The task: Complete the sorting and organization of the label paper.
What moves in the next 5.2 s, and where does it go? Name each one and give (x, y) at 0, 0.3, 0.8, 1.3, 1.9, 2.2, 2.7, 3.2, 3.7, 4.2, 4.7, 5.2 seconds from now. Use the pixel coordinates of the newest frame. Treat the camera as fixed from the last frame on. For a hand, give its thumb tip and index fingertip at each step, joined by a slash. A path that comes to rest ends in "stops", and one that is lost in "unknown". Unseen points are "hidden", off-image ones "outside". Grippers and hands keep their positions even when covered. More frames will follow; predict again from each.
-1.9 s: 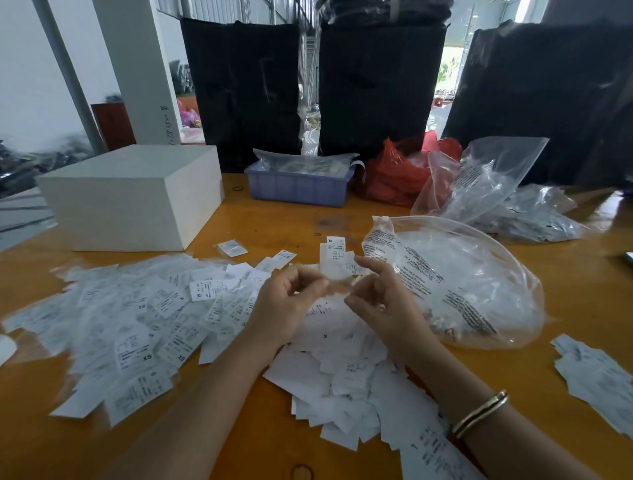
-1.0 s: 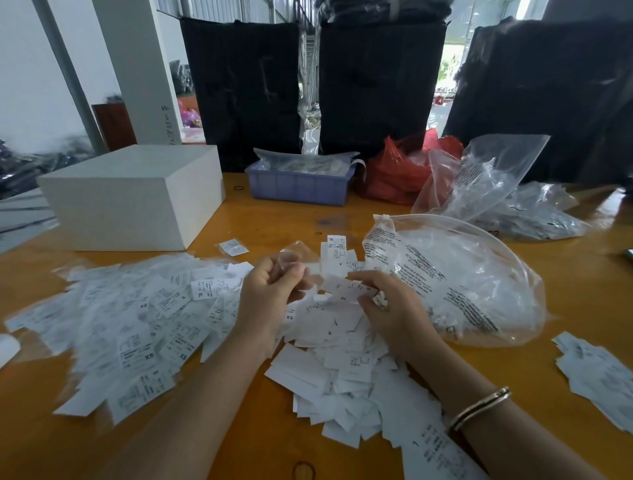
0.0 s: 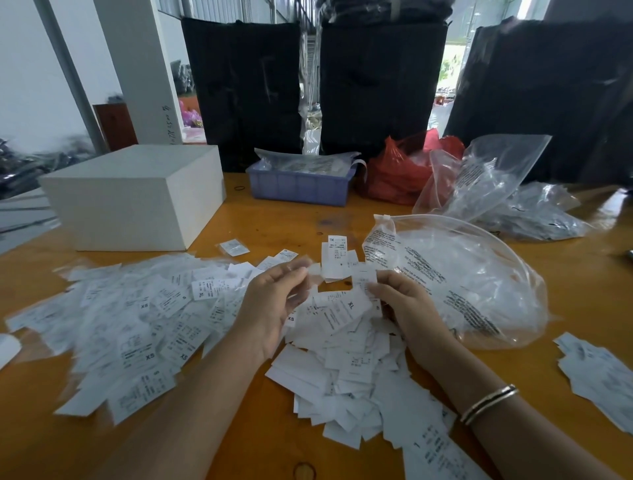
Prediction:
small clear plastic pouch: (307, 274) (313, 278) (323, 281) (322, 283) (319, 291) (322, 294) (323, 294) (331, 296) (335, 294) (337, 303) (338, 303) (278, 283)
white printed paper label: (366, 287) (368, 286) (370, 261) (360, 270) (347, 285) (330, 290) (326, 293) (331, 296) (335, 294) (337, 303) (338, 303) (278, 283)
left hand: (303, 271)/(312, 262) (318, 275)/(319, 264) (340, 278)/(330, 265) (333, 281)/(330, 267) (330, 279)/(330, 275) (328, 280)/(327, 268) (325, 276)/(322, 269) (333, 281)/(331, 284) (331, 292)/(333, 275) (338, 298)/(340, 280) (337, 294)/(338, 284) (274, 270)/(279, 255)
right hand: (365, 283)/(357, 283) (371, 276)/(366, 273) (380, 270)/(385, 269) (374, 277)/(380, 277) (354, 293)/(357, 280) (336, 300)/(328, 263) (339, 297)/(332, 265) (347, 295)/(341, 292) (347, 291)/(348, 290) (358, 283)/(353, 290) (351, 292)/(348, 289) (449, 259)/(440, 244)

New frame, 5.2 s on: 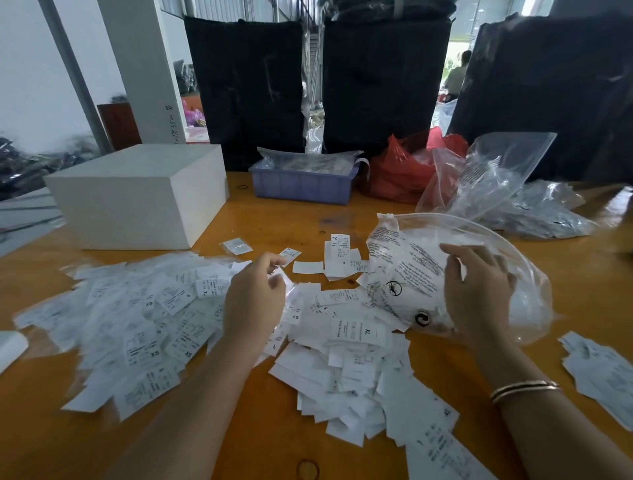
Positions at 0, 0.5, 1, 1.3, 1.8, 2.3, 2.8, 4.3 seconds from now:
small clear plastic pouch: hidden hidden (353, 289) (349, 293) (328, 275) (328, 279) (333, 283) (331, 283)
white printed XL label: (356, 331) (356, 331) (356, 331) (356, 331) (360, 329) (371, 289) (382, 277) (374, 277)
left hand: (277, 269)/(282, 254) (292, 275)/(296, 267) (349, 285)/(347, 264) (342, 291)/(345, 289) (325, 276)/(323, 261) (334, 282)/(329, 262) (327, 280)/(339, 275) (335, 283)/(334, 276)
right hand: (452, 258)/(443, 243) (451, 276)/(445, 277) (364, 287)/(361, 285) (360, 288)/(355, 286) (351, 315)/(359, 313) (369, 282)/(359, 260) (381, 273)/(385, 254) (384, 272)/(380, 262)

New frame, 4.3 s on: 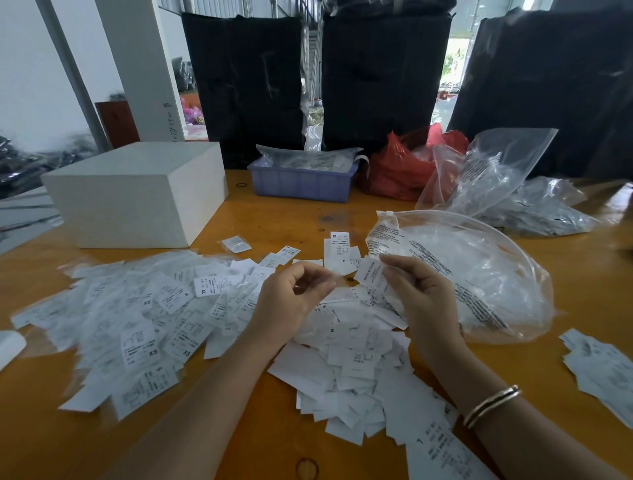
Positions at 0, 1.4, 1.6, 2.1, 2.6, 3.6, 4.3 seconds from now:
small clear plastic pouch: (330, 281) (330, 293) (331, 293) (323, 293) (323, 286) (322, 300) (331, 301)
white printed XL label: (374, 275) (364, 293) (363, 293) (356, 282) (367, 271) (357, 293) (336, 299)
left hand: (334, 281)/(334, 274) (343, 283)/(340, 284) (344, 287)/(343, 288) (331, 275)/(333, 278) (330, 268)/(337, 279) (336, 277)/(328, 282) (341, 284)/(342, 281)
right hand: (384, 269)/(379, 260) (361, 284)/(357, 264) (360, 285)/(357, 264) (360, 285)/(357, 275) (371, 277)/(369, 275) (366, 295)/(354, 295) (340, 295)/(338, 256)

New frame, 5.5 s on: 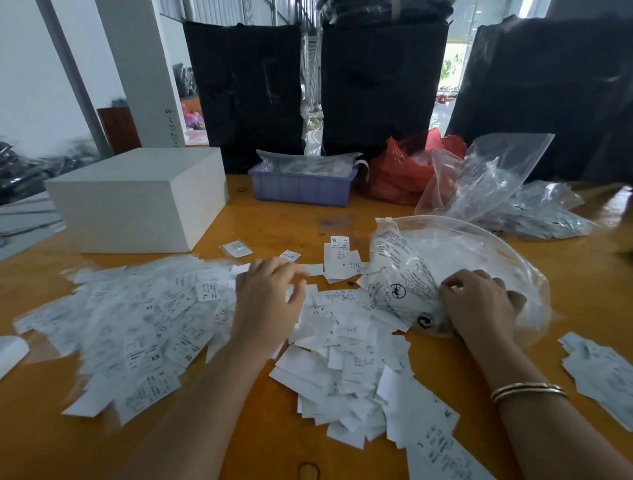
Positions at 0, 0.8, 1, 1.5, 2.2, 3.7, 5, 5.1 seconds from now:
small clear plastic pouch: hidden (362, 299) (361, 303) (330, 279) (314, 279) (334, 285) (308, 280) (289, 271)
white printed paper label: hidden hidden hidden hidden (364, 278) (342, 285) (308, 280) (289, 271)
left hand: (300, 278)/(304, 274) (357, 296)/(355, 273) (359, 297)/(356, 297) (307, 275)/(313, 268) (311, 264)/(310, 268) (332, 288)/(323, 276) (316, 272)/(312, 252) (292, 267)/(290, 246)
right hand: (451, 283)/(445, 282) (370, 283)/(371, 282) (365, 285)/(367, 283) (353, 298)/(343, 274) (370, 283)/(370, 273) (367, 283)/(356, 273) (398, 270)/(392, 236) (436, 257)/(432, 235)

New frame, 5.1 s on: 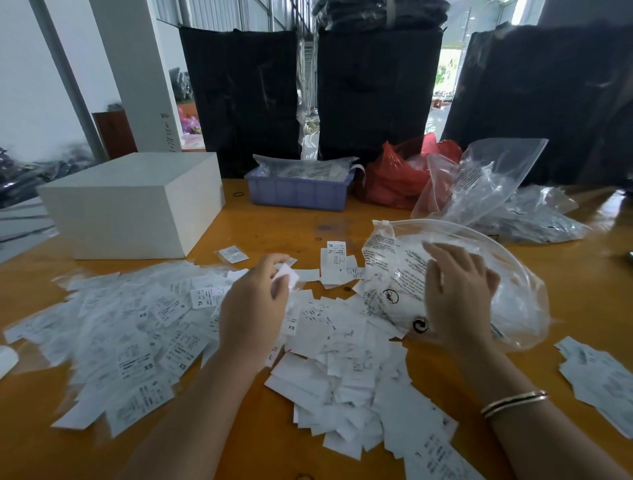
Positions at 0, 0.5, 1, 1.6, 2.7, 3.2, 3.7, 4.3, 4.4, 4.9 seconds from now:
small clear plastic pouch: hidden hidden (364, 288) (333, 301) (300, 273) (302, 275) (300, 281) (315, 284) (317, 283) (308, 282)
white printed paper label: hidden hidden hidden hidden (340, 330) (349, 318) (355, 310) (374, 291) (362, 290) (365, 291)
left hand: (287, 273)/(286, 252) (285, 283)/(281, 265) (348, 298)/(345, 274) (351, 300)/(334, 297) (299, 268)/(297, 261) (304, 265)/(302, 256) (300, 281)/(299, 251) (311, 283)/(310, 263) (311, 281)/(310, 262) (306, 271)/(303, 260)
right hand: (432, 262)/(428, 241) (442, 281)/(438, 281) (369, 286)/(363, 279) (344, 296)/(347, 292) (340, 328)/(336, 325) (362, 293)/(355, 293) (371, 295)/(358, 286) (364, 291)/(367, 280) (359, 297)/(366, 262) (367, 290)/(366, 273)

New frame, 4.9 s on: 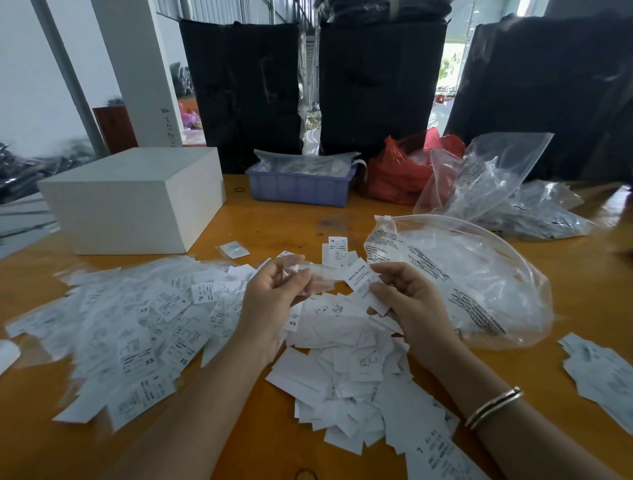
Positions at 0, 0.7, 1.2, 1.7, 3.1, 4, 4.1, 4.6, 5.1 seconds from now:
small clear plastic pouch: (310, 277) (313, 280) (317, 289) (319, 295) (336, 295) (335, 300) (336, 300) hidden hidden
white printed paper label: (367, 286) (361, 290) (357, 292) (351, 301) (341, 298) (335, 300) (336, 300) hidden hidden
left hand: (308, 266)/(304, 255) (312, 271)/(307, 257) (327, 279)/(318, 260) (336, 288)/(327, 267) (333, 287)/(326, 274) (349, 306)/(340, 284) (347, 304)/(342, 284) (272, 285)/(263, 258) (303, 279)/(305, 267)
right hand: (369, 285)/(368, 268) (363, 288)/(364, 274) (361, 290)/(358, 273) (354, 293)/(354, 264) (361, 292)/(355, 290) (344, 303)/(345, 300) (344, 301)/(340, 293) (439, 281)/(438, 284) (443, 262)/(441, 257)

